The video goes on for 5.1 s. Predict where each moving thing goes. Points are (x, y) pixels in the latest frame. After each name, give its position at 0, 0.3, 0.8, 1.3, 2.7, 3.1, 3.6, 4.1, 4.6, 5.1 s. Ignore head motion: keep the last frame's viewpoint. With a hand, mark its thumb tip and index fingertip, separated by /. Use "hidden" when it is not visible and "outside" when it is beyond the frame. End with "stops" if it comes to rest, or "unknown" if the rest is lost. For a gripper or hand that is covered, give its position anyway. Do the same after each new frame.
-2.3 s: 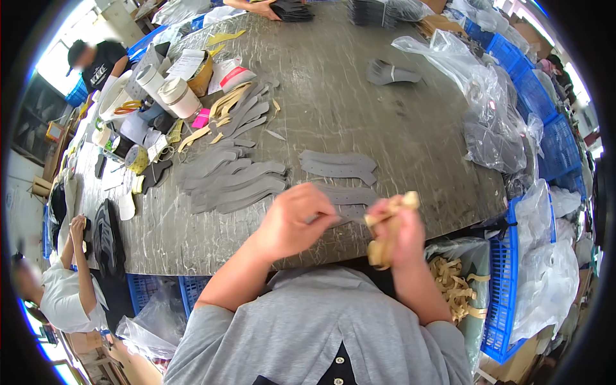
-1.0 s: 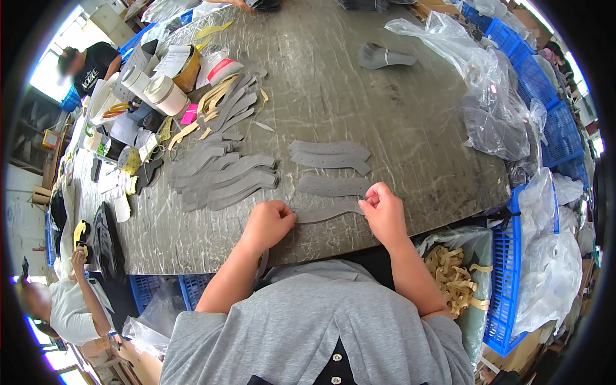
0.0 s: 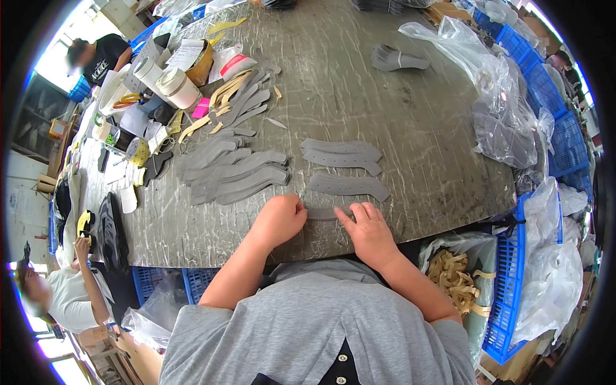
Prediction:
grey curved strip: (322, 215) (318, 216) (291, 186) (254, 188) stops
grey curved strip: hidden hidden hidden (269, 235) (341, 248) (340, 213) (341, 228) stops
grey perforated shoe piece: (322, 212) (322, 212) (289, 185) (253, 186) stops
left hand: (303, 212)/(298, 211) (302, 213)/(297, 212) (251, 198)/(244, 198) (355, 250)/(345, 194) (346, 226)/(349, 220) (293, 211)/(290, 209) (291, 226)/(299, 224) (293, 236)/(297, 232) stops
right hand: (351, 226)/(334, 211) (350, 233)/(330, 215) (366, 205)/(368, 186) (335, 236)/(334, 224) (364, 208)/(358, 211) (438, 188)/(438, 189) (382, 231)/(381, 226) (377, 234)/(379, 231) (369, 228)/(373, 227) (370, 229)/(375, 228)

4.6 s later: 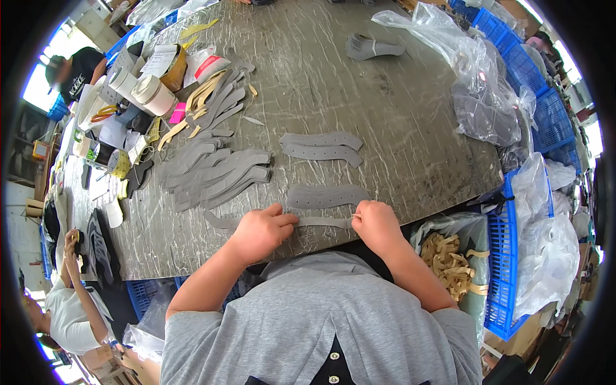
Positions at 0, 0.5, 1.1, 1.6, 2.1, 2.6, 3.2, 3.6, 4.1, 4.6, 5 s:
grey curved strip: (323, 222) (325, 222) (324, 222) (328, 221) (325, 227) (332, 221) (332, 206) (330, 206) (322, 206) (243, 184) (233, 191)
grey perforated shoe piece: (327, 198) (327, 198) (327, 198) (327, 198) (327, 198) (327, 198) (327, 198) (327, 198) (327, 198) (240, 181) (233, 189)
grey perforated shoe piece: hidden hidden hidden hidden (330, 191) (330, 191) (330, 191) (330, 191) (330, 191) (313, 196) (324, 193)
left hand: (282, 234)/(285, 230) (284, 233)/(285, 230) (283, 232)/(286, 229) (285, 231)/(290, 228) (281, 232)/(284, 229) (285, 217)/(287, 214) (296, 203)/(291, 202) (296, 203)/(291, 202) (297, 202)/(292, 200) (210, 194)/(199, 193) (346, 241)/(329, 174)
right hand: (356, 217)/(361, 216) (358, 218)/(362, 216) (360, 214)/(363, 213) (438, 264)/(441, 255) (393, 220)/(397, 216) (369, 239)/(375, 223) (365, 206)/(374, 200) (363, 207)/(369, 203) (352, 222)/(336, 207) (340, 211)/(334, 196) (307, 226)/(310, 217)

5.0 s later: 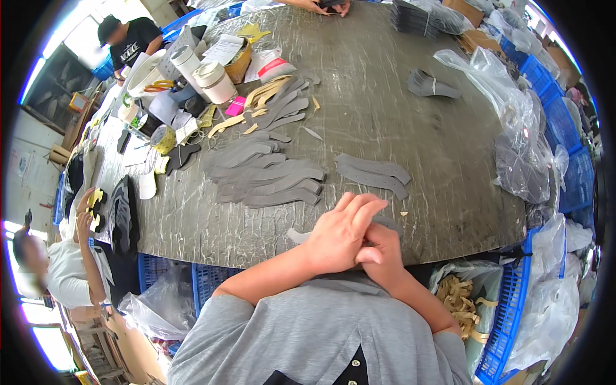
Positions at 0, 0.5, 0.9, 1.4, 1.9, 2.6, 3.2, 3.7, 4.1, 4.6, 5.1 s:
grey curved strip: (300, 236) (303, 244) (342, 236) (387, 224) (377, 232) (375, 224) (371, 225) (362, 224) (361, 223) (363, 223) (282, 200)
grey perforated shoe piece: (385, 223) (385, 223) (385, 223) (385, 223) (385, 223) (385, 223) (385, 223) (385, 223) (385, 223) (365, 223) (282, 198)
grey perforated shoe piece: hidden hidden hidden hidden hidden hidden hidden hidden hidden (369, 180) (355, 222)
tan backing paper: hidden hidden hidden (405, 222) (404, 269) (400, 258) (405, 233) hidden hidden hidden hidden
left hand: (383, 268)/(380, 203) (381, 278)/(388, 204) (363, 227)/(382, 204) (352, 224)/(356, 219) (328, 220)/(324, 219) (329, 218)/(325, 218) (330, 217)/(325, 216) (333, 219)/(326, 217) (333, 218)/(326, 216) (323, 212)/(319, 211) (277, 207)/(263, 187)
right hand: (347, 246)/(351, 238) (351, 248)/(357, 241) (360, 237)/(357, 240) (419, 211)/(418, 211) (402, 249)/(408, 235) (400, 234)/(403, 234) (395, 231)/(402, 229) (382, 241)/(367, 228) (376, 242)/(353, 227) (388, 235)/(390, 213) (372, 218)/(372, 195)

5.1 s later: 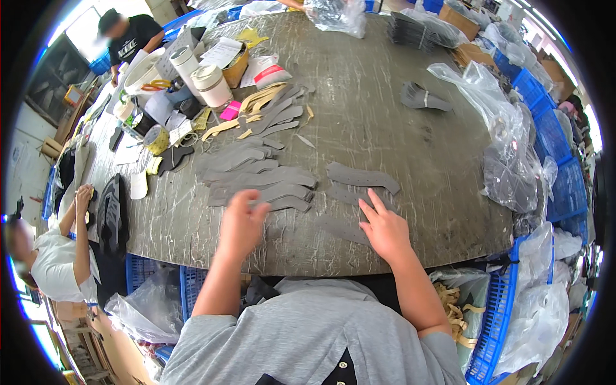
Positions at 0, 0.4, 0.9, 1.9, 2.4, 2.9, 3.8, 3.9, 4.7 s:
grey curved strip: hidden (299, 244) (320, 245) (356, 247) (352, 236) (352, 237) (350, 235) (353, 237) (287, 185)
grey perforated shoe piece: (344, 229) (352, 233) (352, 233) (352, 233) (352, 233) (352, 233) (352, 233) (353, 235) (286, 183)
tan backing paper: hidden hidden (356, 268) (408, 289) (387, 280) (386, 267) hidden hidden hidden
left hand: (267, 212)/(255, 193) (379, 290)/(384, 211) (355, 231)/(379, 217) (318, 229)/(315, 226) (315, 222)/(313, 220) (323, 220)/(319, 216) (324, 217)/(320, 213) (322, 219)/(317, 216) (287, 207)/(285, 195)
right hand: (360, 225)/(361, 203) (350, 252)/(354, 246) (355, 247)/(356, 248) (407, 254)/(407, 255) (378, 255)/(383, 253) (377, 248)/(384, 247) (377, 261)/(372, 246) (389, 245)/(391, 236) (448, 306)/(450, 305)

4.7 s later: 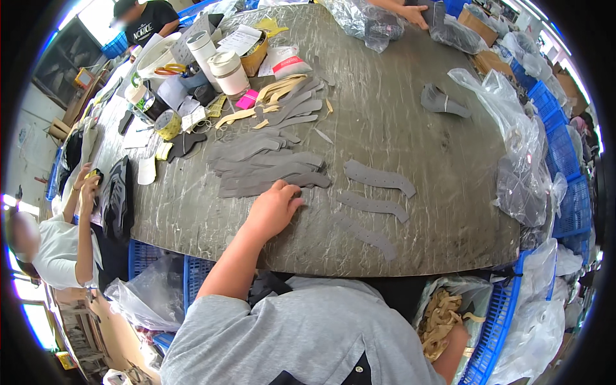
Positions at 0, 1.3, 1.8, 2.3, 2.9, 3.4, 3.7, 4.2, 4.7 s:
grey curved strip: hidden (379, 270) (383, 242) (374, 235) (367, 234) (365, 234) (364, 233) (364, 234) (285, 189)
grey perforated shoe piece: (366, 235) (366, 235) (366, 235) (366, 235) (366, 235) (366, 235) (366, 235) (364, 232) (285, 187)
tan backing paper: hidden hidden (426, 274) (399, 286) (404, 282) (408, 279) (410, 277) (419, 250) (426, 222)
left hand: (300, 203)/(299, 190) (380, 237)/(394, 232) (338, 225)/(334, 224) (334, 213)/(331, 215) (335, 215)/(329, 215) (335, 215)/(330, 214) (336, 215)/(330, 213) (336, 214)/(330, 213) (261, 194)/(252, 180)
right hand: (450, 312)/(451, 311) (391, 235)/(387, 233) (447, 246)/(450, 247) (390, 250)/(397, 251) (385, 254)/(384, 245) (382, 258)/(378, 244) (370, 256)/(370, 238) (380, 262)/(385, 244) (374, 212)/(379, 184)

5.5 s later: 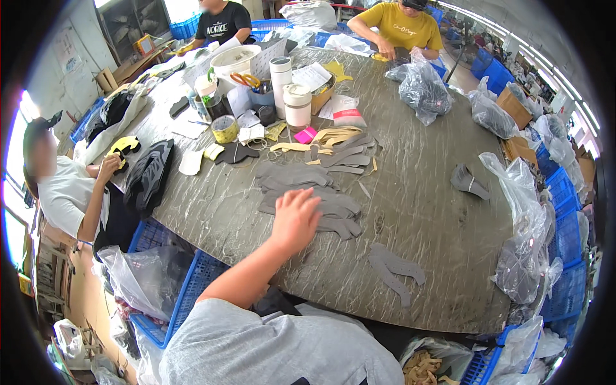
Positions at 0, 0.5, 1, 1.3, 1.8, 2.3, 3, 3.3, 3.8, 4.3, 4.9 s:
bunch of grey strips: hidden (357, 143) (350, 114) (386, 188) (381, 266) (396, 278) (411, 287) (449, 296) (499, 340) (443, 296) hidden
left hand: (321, 217)/(318, 199) (344, 164)/(340, 153) (351, 122)/(349, 114) (386, 179)/(390, 170) (389, 250)/(388, 251) (407, 266)/(411, 254) (426, 269)/(421, 267) (414, 301)/(415, 291) (420, 346)/(436, 344) (373, 316)/(381, 316) (426, 276)/(444, 274)
right hand: (422, 375)/(423, 379) (456, 350)/(458, 350) (466, 312)/(468, 307) (398, 241)/(414, 220) (385, 264)/(373, 263) (411, 267)/(398, 267) (430, 274)/(411, 268) (459, 286)/(454, 283) (512, 336)/(515, 327) (445, 288)/(445, 285) (433, 286)/(436, 284)

